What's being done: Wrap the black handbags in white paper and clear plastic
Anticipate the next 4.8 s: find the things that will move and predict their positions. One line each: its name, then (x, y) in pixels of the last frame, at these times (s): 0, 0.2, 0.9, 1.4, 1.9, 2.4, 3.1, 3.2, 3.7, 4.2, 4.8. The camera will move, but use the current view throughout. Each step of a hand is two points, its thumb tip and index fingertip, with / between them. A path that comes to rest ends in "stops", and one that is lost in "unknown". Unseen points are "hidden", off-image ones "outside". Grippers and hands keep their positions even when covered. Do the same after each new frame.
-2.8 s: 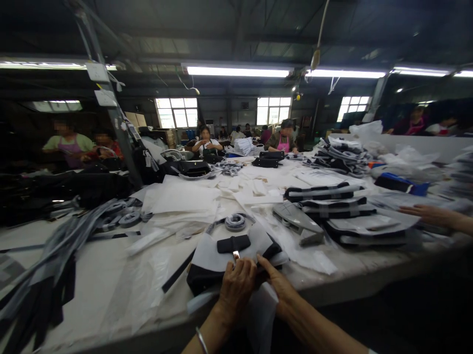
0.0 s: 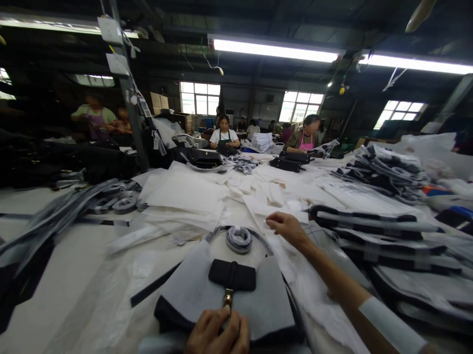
clear plastic strip: (272, 246) (270, 257) (258, 244) (262, 265) (259, 282) (259, 290) (260, 295) (259, 296) (265, 319) (260, 297) (263, 283)
left hand: (239, 324)/(249, 319) (241, 324)/(252, 318) (252, 336)/(266, 326) (255, 345)/(265, 326) (257, 341)/(261, 331) (243, 336)/(261, 312) (248, 339)/(263, 333) (247, 340)/(263, 336) (250, 347)/(263, 345) (248, 345)/(257, 346) (251, 322)/(255, 324)
right hand: (266, 225)/(265, 225) (255, 248)/(257, 246) (253, 242)/(256, 241) (258, 271)/(251, 258) (263, 316)/(252, 318) (261, 324)/(254, 326) outside outside outside (264, 337)/(261, 340) (261, 313)/(263, 311)

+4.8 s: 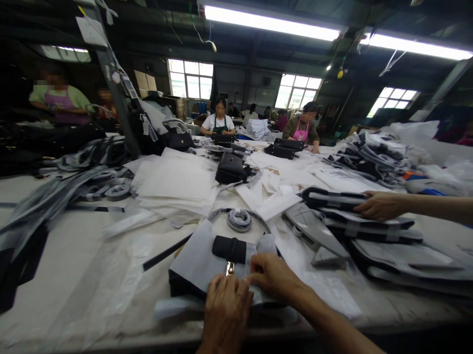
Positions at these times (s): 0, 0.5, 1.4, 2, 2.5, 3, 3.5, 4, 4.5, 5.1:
clear plastic strip: (255, 258) (251, 260) hidden hidden (253, 264) (253, 265) (252, 272) (253, 281) (253, 274) (254, 268)
gray tape dispenser: (316, 235) (316, 235) (309, 228) (316, 234) stops
left hand: (244, 288)/(248, 289) (255, 310)/(256, 294) unknown
right hand: (253, 281)/(255, 280) (249, 277)/(253, 271) (315, 241)/(314, 218) (325, 232)/(330, 240) (319, 226)/(324, 232) (338, 266)/(352, 279) (259, 290)/(261, 284) (257, 288)/(253, 276) (249, 267)/(249, 251) (218, 247)/(219, 231)

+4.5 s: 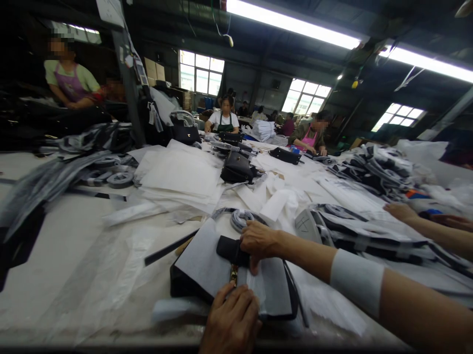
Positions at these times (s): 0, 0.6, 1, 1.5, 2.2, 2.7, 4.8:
black handbag with white paper cover: (231, 270) (230, 271) (233, 270) (231, 272) (240, 281) (240, 279) hidden
clear plastic strip: (257, 279) (259, 273) (260, 270) (261, 265) (269, 280) (267, 280) hidden
left hand: (257, 314)/(261, 304) (260, 317)/(260, 304) (265, 320)/(260, 304) (178, 299)/(204, 266) (197, 326)/(211, 308) (203, 339)/(210, 307) unknown
right hand: (252, 271)/(252, 254) (223, 247)/(223, 230) (227, 250)/(224, 238) (252, 317)/(228, 276) (233, 314)/(211, 301) (224, 323)/(212, 304) (308, 260)/(303, 265)

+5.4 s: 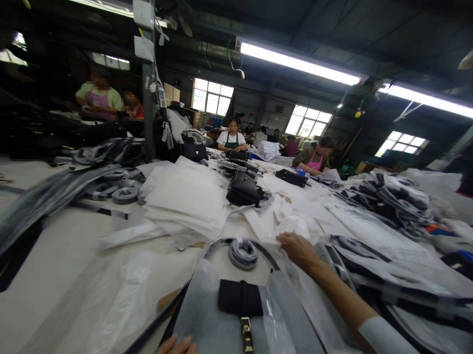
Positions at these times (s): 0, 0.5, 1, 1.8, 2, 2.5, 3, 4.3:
black handbag with white paper cover: hidden hidden (248, 344) (250, 326) (251, 325) (252, 331) (251, 334) (246, 329)
clear plastic strip: hidden hidden outside (282, 335) (281, 335) (289, 342) (290, 342) (285, 314)
folded white paper piece: (292, 231) outside outside (235, 337) (237, 332) outside (253, 350) (238, 349)
right hand: (287, 244)/(277, 241) outside outside/(196, 344) (273, 304)/(281, 301) (273, 316)/(278, 301) (287, 329)/(277, 301) (293, 330)/(278, 302) outside/(246, 318)

